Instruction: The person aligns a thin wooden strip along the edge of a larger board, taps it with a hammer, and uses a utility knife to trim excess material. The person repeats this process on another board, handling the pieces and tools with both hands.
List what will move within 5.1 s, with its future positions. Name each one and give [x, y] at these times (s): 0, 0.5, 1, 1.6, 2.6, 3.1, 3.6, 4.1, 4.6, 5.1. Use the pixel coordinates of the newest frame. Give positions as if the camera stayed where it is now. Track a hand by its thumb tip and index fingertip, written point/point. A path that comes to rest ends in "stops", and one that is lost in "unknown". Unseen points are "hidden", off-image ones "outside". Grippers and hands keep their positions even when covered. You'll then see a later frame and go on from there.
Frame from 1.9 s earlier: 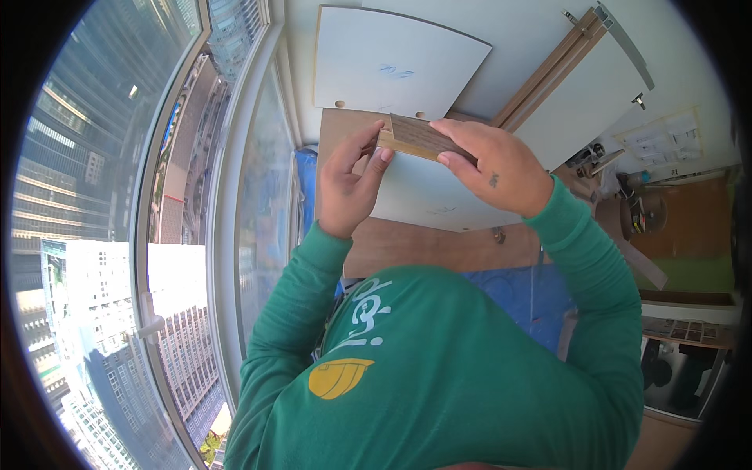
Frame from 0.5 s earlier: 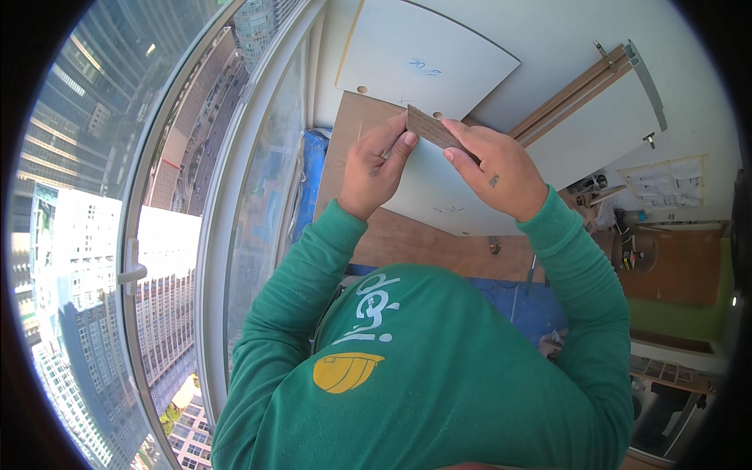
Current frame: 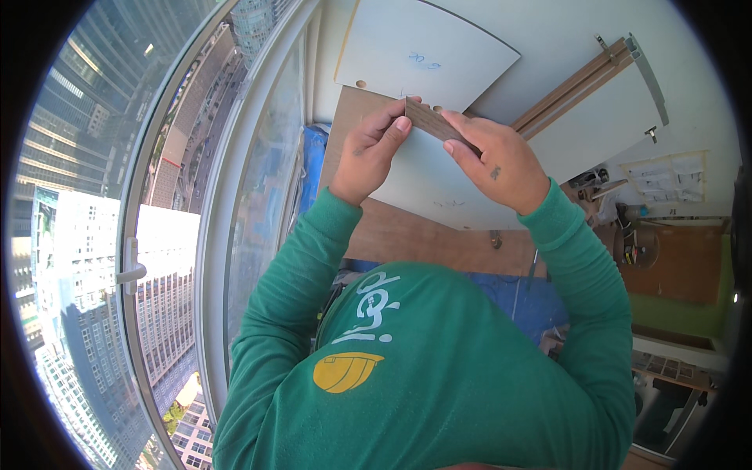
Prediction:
thin wood-grain edging strip: [442, 126] [439, 124] [440, 121] [440, 118] [470, 128] [485, 138] stops
white cabinet door board: [435, 188] [429, 180] [428, 175] [433, 171] [439, 170] [450, 167] [448, 167] [451, 167] stops
left hand: [406, 120]/[417, 103] [401, 110]/[409, 107] [404, 115]/[418, 78] [403, 114]/[420, 94] [413, 116]/[431, 98] [410, 115]/[429, 97] [409, 115]/[427, 96] [405, 114]/[425, 93] [427, 128]/[445, 110] [420, 126]/[445, 102]
right hand: [450, 146]/[445, 113] [449, 145]/[443, 113] [450, 139]/[442, 108] [452, 133]/[443, 103] [477, 152]/[477, 113] [502, 162]/[514, 145] [497, 160]/[504, 141] stops

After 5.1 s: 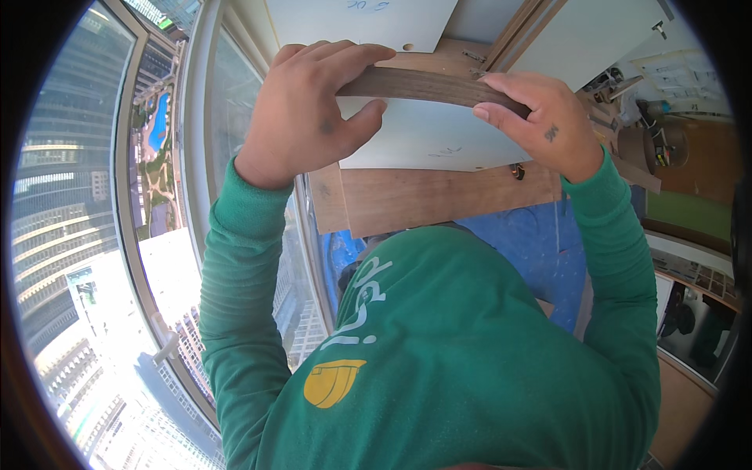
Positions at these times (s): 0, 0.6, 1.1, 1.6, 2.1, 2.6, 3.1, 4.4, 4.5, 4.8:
thin wood-grain edging strip: [456, 90] [451, 88] [471, 90] [507, 102] [504, 104] [534, 112] [532, 112] [532, 111] [537, 112] [552, 113]
white cabinet door board: [428, 135] [418, 134] [447, 138] [468, 135] [478, 139] [497, 141] [493, 141] [510, 145] [518, 147] [527, 145]
left hand: [364, 101]/[384, 58] [334, 104]/[331, 62] [424, 103]/[438, 69] [431, 100]/[438, 76] [438, 104]/[462, 69] [473, 112]/[486, 86] [467, 113]/[478, 85] [497, 127]/[518, 94] [507, 129]/[527, 98] [527, 118]/[542, 101]
right hand: [480, 109]/[488, 81] [484, 110]/[491, 78] [482, 111]/[484, 79] [530, 109]/[545, 109] [526, 109]/[538, 110] [562, 126]/[574, 120] [568, 125]/[578, 126] [562, 123]/[571, 121] [562, 121]/[571, 120] [575, 124]/[584, 121]

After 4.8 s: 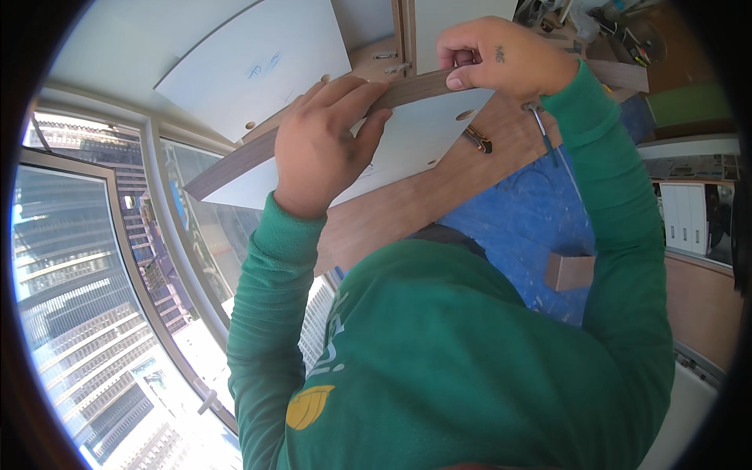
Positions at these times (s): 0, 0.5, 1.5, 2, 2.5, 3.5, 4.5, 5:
thin wood-grain edging strip: [411, 89] [438, 82] [440, 84] [460, 80] [428, 99] [399, 113] [376, 129] [369, 135]
white cabinet door board: [399, 141] [405, 136] [409, 136] [422, 138] [401, 144] [385, 153] [357, 167] [354, 173]
left hand: [383, 114]/[385, 88] [372, 119]/[369, 90] [370, 119]/[366, 92] [442, 92]/[424, 82] [399, 93]/[382, 99] [373, 102]/[354, 115] [189, 213]/[202, 193] [187, 219]/[197, 218]
right hand: [453, 82]/[465, 70] [498, 79]/[514, 71] [491, 83]/[505, 75] [489, 77]/[477, 48] [468, 111]/[451, 57] [416, 96]/[433, 98] [405, 113]/[429, 112] [404, 117]/[423, 115]

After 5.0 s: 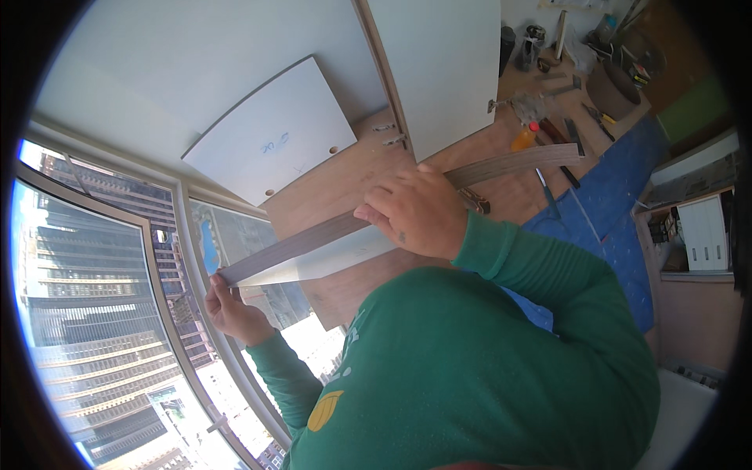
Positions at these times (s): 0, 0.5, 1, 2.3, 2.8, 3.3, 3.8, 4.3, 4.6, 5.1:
thin wood-grain edging strip: [347, 223] [352, 223] [449, 179] [407, 152] [424, 170] [393, 198] [378, 214] [380, 196] [374, 219] [388, 211]
white cabinet door board: [335, 255] [336, 256] [365, 247] [397, 220] [412, 215] [380, 240] [370, 255] [369, 240] [366, 247] [378, 240]
claw hammer with green grip: [546, 190] [546, 190] [546, 190] [533, 183] [532, 181] [613, 147] [485, 106] [431, 148] [386, 183] [466, 131]
left hand: [211, 281]/[219, 280] [209, 285]/[216, 283] [316, 225]/[297, 203] [345, 255]/[322, 252] [375, 239]/[358, 205] [314, 291]/[298, 264] [324, 279]/[304, 256] [331, 266]/[304, 256] [336, 273]/[310, 264] [339, 275]/[313, 266]
right hand: [363, 214]/[383, 208] [375, 213]/[366, 196] [380, 221]/[362, 195] [543, 208]/[552, 202] [534, 195]/[531, 205] [586, 175]/[573, 178] [492, 136]/[490, 162] [440, 183]/[450, 204] [407, 215]/[425, 234] [469, 166]/[477, 191]

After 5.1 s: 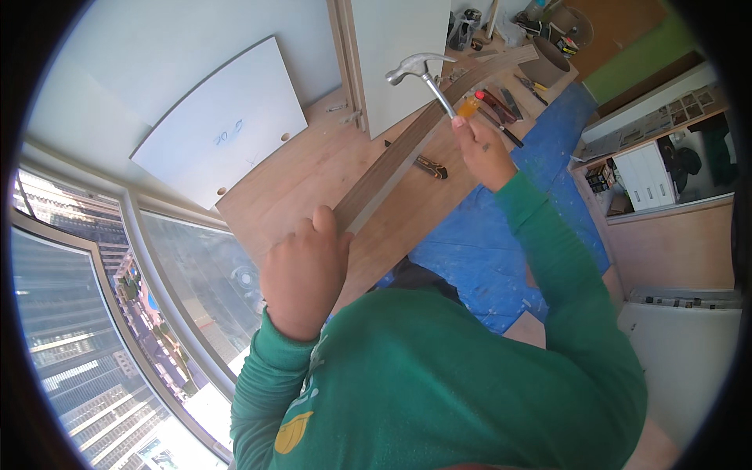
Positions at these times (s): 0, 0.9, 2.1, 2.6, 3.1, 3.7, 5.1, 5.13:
thin wood-grain edging strip: [390, 162] [392, 153] [396, 142] [400, 141] [399, 141] [388, 152] [371, 181] [367, 183]
white cabinet door board: [383, 193] [385, 185] [387, 188] [385, 194] [382, 196] [380, 197] [362, 228] [359, 230]
claw hammer with green grip: [437, 94] [420, 107] [503, 83] [495, 90] [498, 101] [497, 99] [458, 88] [454, 87]
left hand: [345, 240]/[317, 234] [341, 236]/[314, 230] [340, 233]/[313, 222] [340, 234]/[314, 216] [339, 235]/[313, 211] [340, 236]/[315, 210] [307, 286]/[267, 235] [305, 287]/[261, 236]
right hand: [452, 119]/[456, 144] [438, 133]/[447, 157] [505, 107]/[495, 116] [508, 123]/[505, 100] [509, 130]/[508, 111] [505, 133]/[504, 112] [468, 106]/[469, 126] [466, 106]/[467, 125]

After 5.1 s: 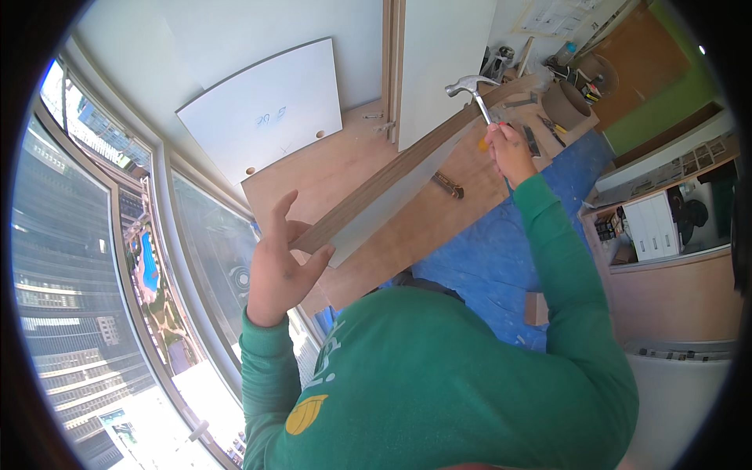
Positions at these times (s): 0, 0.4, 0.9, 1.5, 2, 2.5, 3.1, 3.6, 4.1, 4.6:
thin wood-grain edging strip: [399, 167] [388, 177] [379, 183] [393, 184] [408, 192] [401, 189] [391, 181] [384, 194] [395, 177] [371, 203]
white cabinet door board: [385, 207] [381, 204] [366, 213] [363, 238] [390, 190] [381, 190] [373, 185] [365, 199] [348, 218] hidden
claw hammer with green grip: [482, 108] [465, 119] [346, 204] [342, 229] [357, 240] [452, 145] [405, 220] [398, 238] [412, 215] [433, 198]
left hand: [325, 251]/[297, 195] [350, 240]/[340, 221] [350, 237]/[344, 218] [359, 245]/[352, 225] [365, 256]/[359, 230] [361, 249]/[355, 232] [354, 258]/[341, 229] [355, 249]/[334, 231] [353, 248]/[334, 232] [343, 243]/[338, 227]
right hand: [490, 125]/[489, 143] [474, 141]/[480, 157] [369, 235]/[388, 239] [366, 256]/[371, 260] [371, 258]/[385, 262] [461, 159]/[467, 184] [427, 241]/[417, 221] [423, 262]/[406, 235] [428, 252]/[418, 228] [452, 232]/[452, 228]

